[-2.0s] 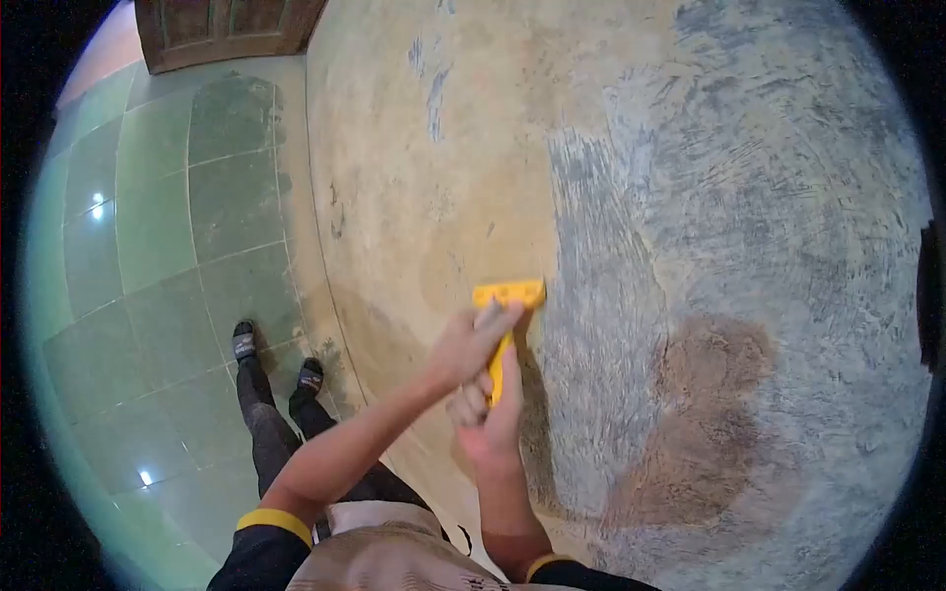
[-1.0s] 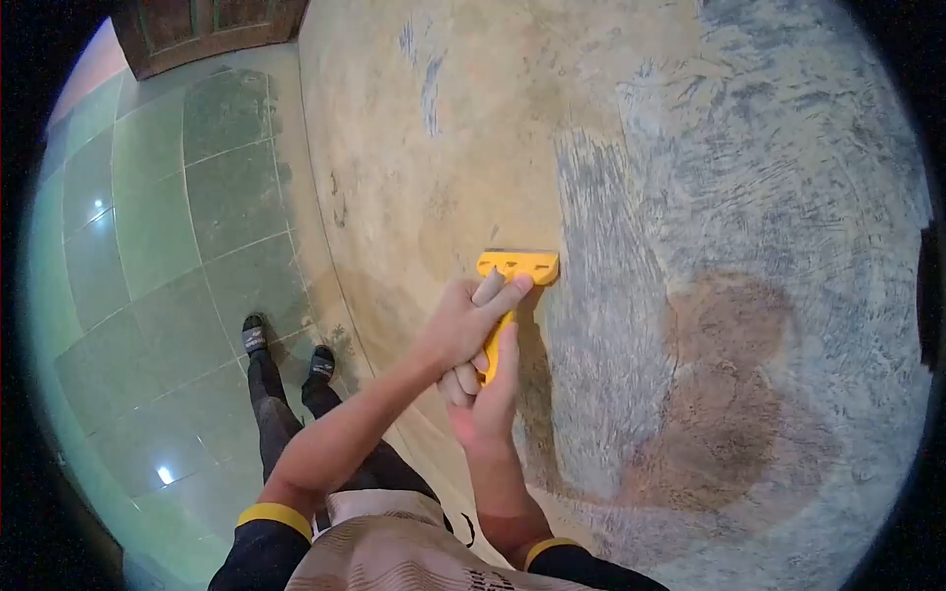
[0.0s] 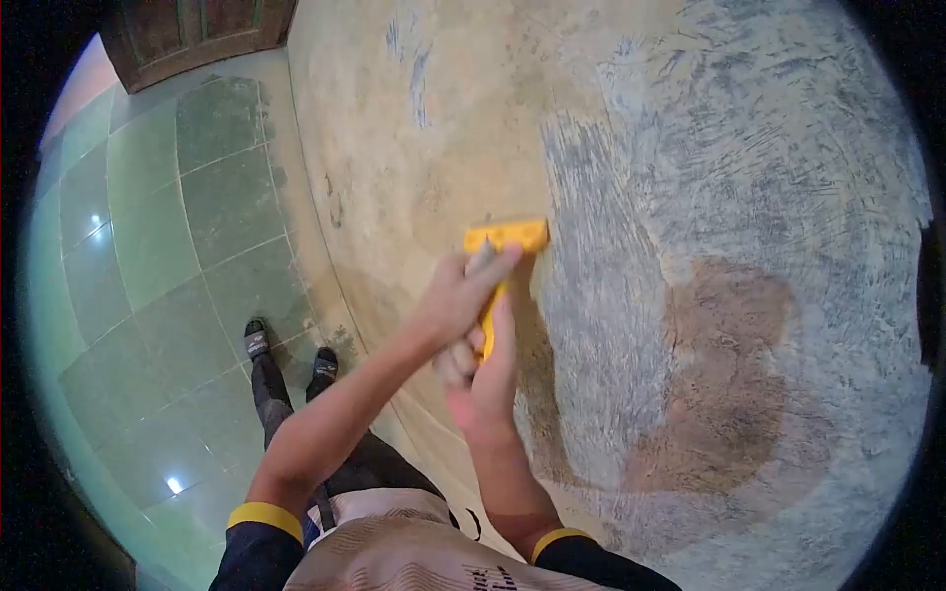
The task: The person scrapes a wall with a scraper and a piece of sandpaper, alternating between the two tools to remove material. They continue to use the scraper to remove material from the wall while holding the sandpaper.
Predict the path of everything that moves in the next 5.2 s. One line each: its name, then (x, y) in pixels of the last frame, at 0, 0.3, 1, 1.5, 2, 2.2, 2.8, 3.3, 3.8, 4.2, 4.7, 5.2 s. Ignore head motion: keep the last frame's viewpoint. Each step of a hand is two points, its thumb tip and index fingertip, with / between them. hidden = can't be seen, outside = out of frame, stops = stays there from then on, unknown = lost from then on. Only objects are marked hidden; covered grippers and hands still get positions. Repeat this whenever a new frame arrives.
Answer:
yellow scraper: (506, 247) (501, 286) (514, 291) (507, 296) (505, 260) (509, 257) (507, 269) (501, 274) (507, 273) (520, 273) (520, 276) (521, 214)
left hand: (515, 260)/(501, 305) (512, 297)/(483, 334) (521, 285)/(498, 330) (518, 289)/(492, 324) (515, 269)/(492, 314) (516, 259)/(489, 308) (512, 270)/(477, 313) (510, 277)/(474, 318) (514, 280)/(493, 320) (525, 271)/(504, 312) (531, 258)/(509, 296) (531, 223)/(507, 282)
right hand: (509, 310)/(482, 342) (500, 338)/(469, 374) (517, 334)/(491, 369) (508, 332)/(478, 367) (513, 321)/(485, 361) (510, 313)/(485, 346) (501, 315)/(465, 345) (494, 318)/(459, 350) (511, 327)/(484, 360) (522, 329)/(494, 361) (524, 320)/(495, 358) (527, 283)/(497, 326)

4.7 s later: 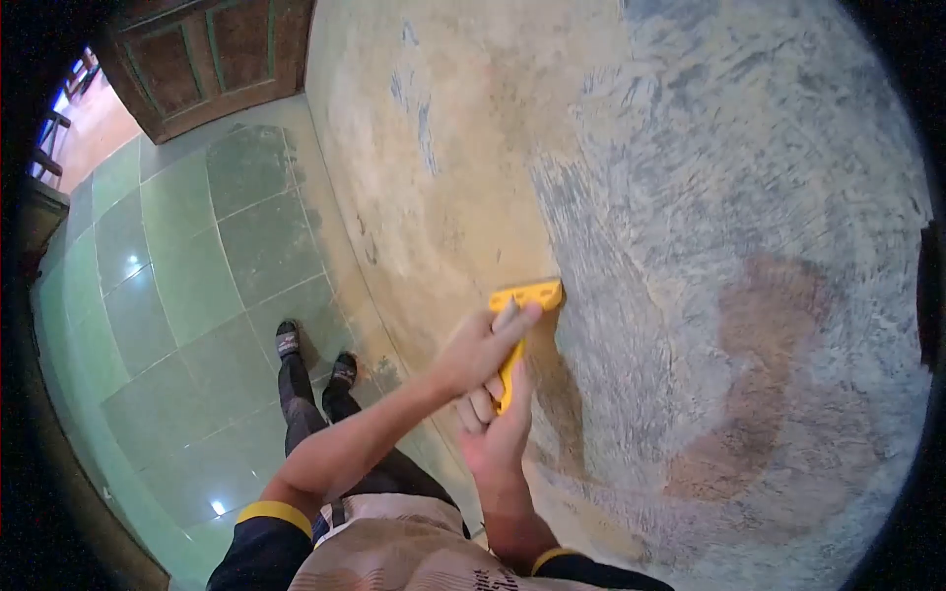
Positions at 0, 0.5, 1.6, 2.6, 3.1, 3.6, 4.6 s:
yellow scraper: (525, 307) (518, 253) (520, 294) (513, 241) (514, 263) (506, 227) (516, 262)
left hand: (533, 291)/(520, 325) (528, 261)/(515, 313) (522, 293)/(497, 334) (517, 253)/(509, 296) (518, 250)/(505, 285) (512, 239)/(501, 280) (516, 247)/(503, 285)
right hand: (530, 347)/(505, 382) (528, 314)/(503, 354) (512, 338)/(487, 370) (518, 304)/(503, 338) (517, 299)/(498, 335) (517, 286)/(497, 323) (515, 294)/(497, 337)

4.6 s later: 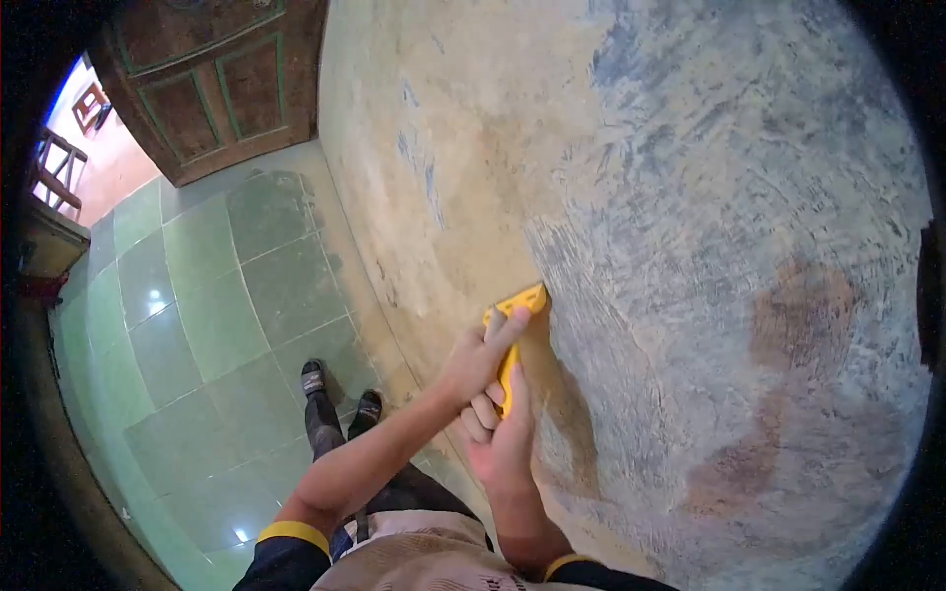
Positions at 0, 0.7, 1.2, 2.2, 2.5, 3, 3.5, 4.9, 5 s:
yellow scraper: (517, 315) (509, 279) (517, 328) (526, 340) (525, 352) (516, 326) (526, 369) (523, 353) (530, 367)
left hand: (517, 302)/(510, 334) (512, 287)/(503, 325) (514, 316)/(504, 346) (528, 337)/(519, 358) (533, 342)/(526, 369) (525, 338)/(524, 370) (533, 355)/(526, 385) (534, 359)/(513, 394) (539, 360)/(521, 393)
right hand: (516, 345)/(502, 383) (512, 330)/(496, 370) (517, 363)/(501, 394) (530, 369)/(514, 400) (528, 376)/(514, 408) (530, 378)/(513, 412) (536, 398)/(519, 431) (524, 395)/(499, 426) (530, 399)/(508, 430)

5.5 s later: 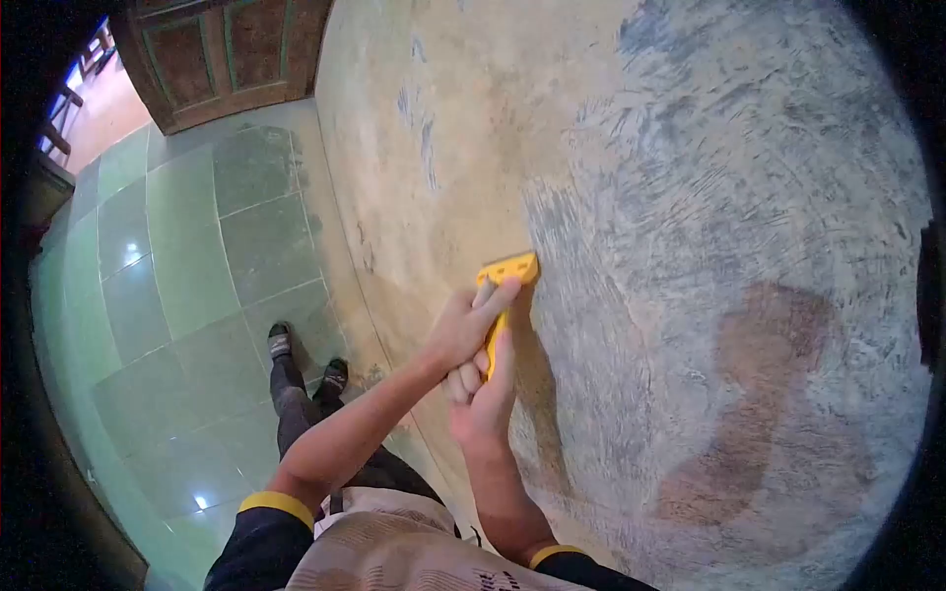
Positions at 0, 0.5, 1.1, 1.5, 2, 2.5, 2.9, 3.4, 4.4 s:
yellow scraper: (508, 281) (501, 265) (498, 267) (491, 244) (498, 270) (489, 251) (489, 237) (503, 250) (504, 437)
left hand: (513, 291)/(502, 331) (503, 270)/(485, 315) (505, 271)/(484, 317) (500, 253)/(479, 306) (504, 262)/(487, 309) (497, 245)/(482, 293) (494, 223)/(483, 266) (508, 248)/(488, 297) (507, 439)/(492, 460)
right hand: (513, 336)/(491, 373) (498, 316)/(477, 352) (497, 321)/(471, 357) (496, 298)/(467, 336) (502, 307)/(475, 342) (497, 293)/(471, 334) (497, 269)/(475, 314) (501, 296)/(471, 337) (498, 467)/(474, 485)

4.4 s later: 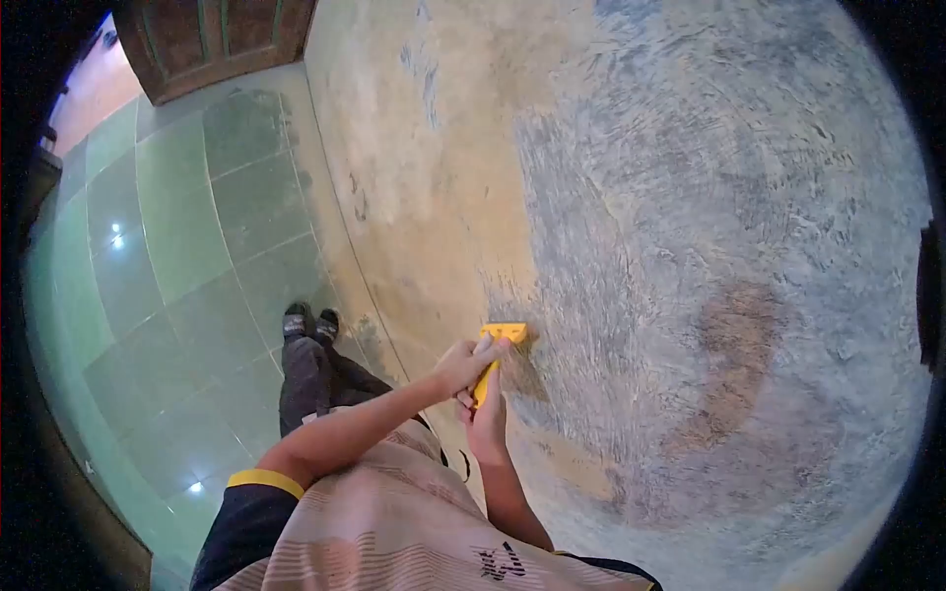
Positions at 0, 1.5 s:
yellow scraper: (501, 340) (510, 292)
left hand: (504, 341)/(490, 369) (518, 307)/(510, 332)
right hand: (498, 368)/(476, 387) (515, 334)/(495, 350)

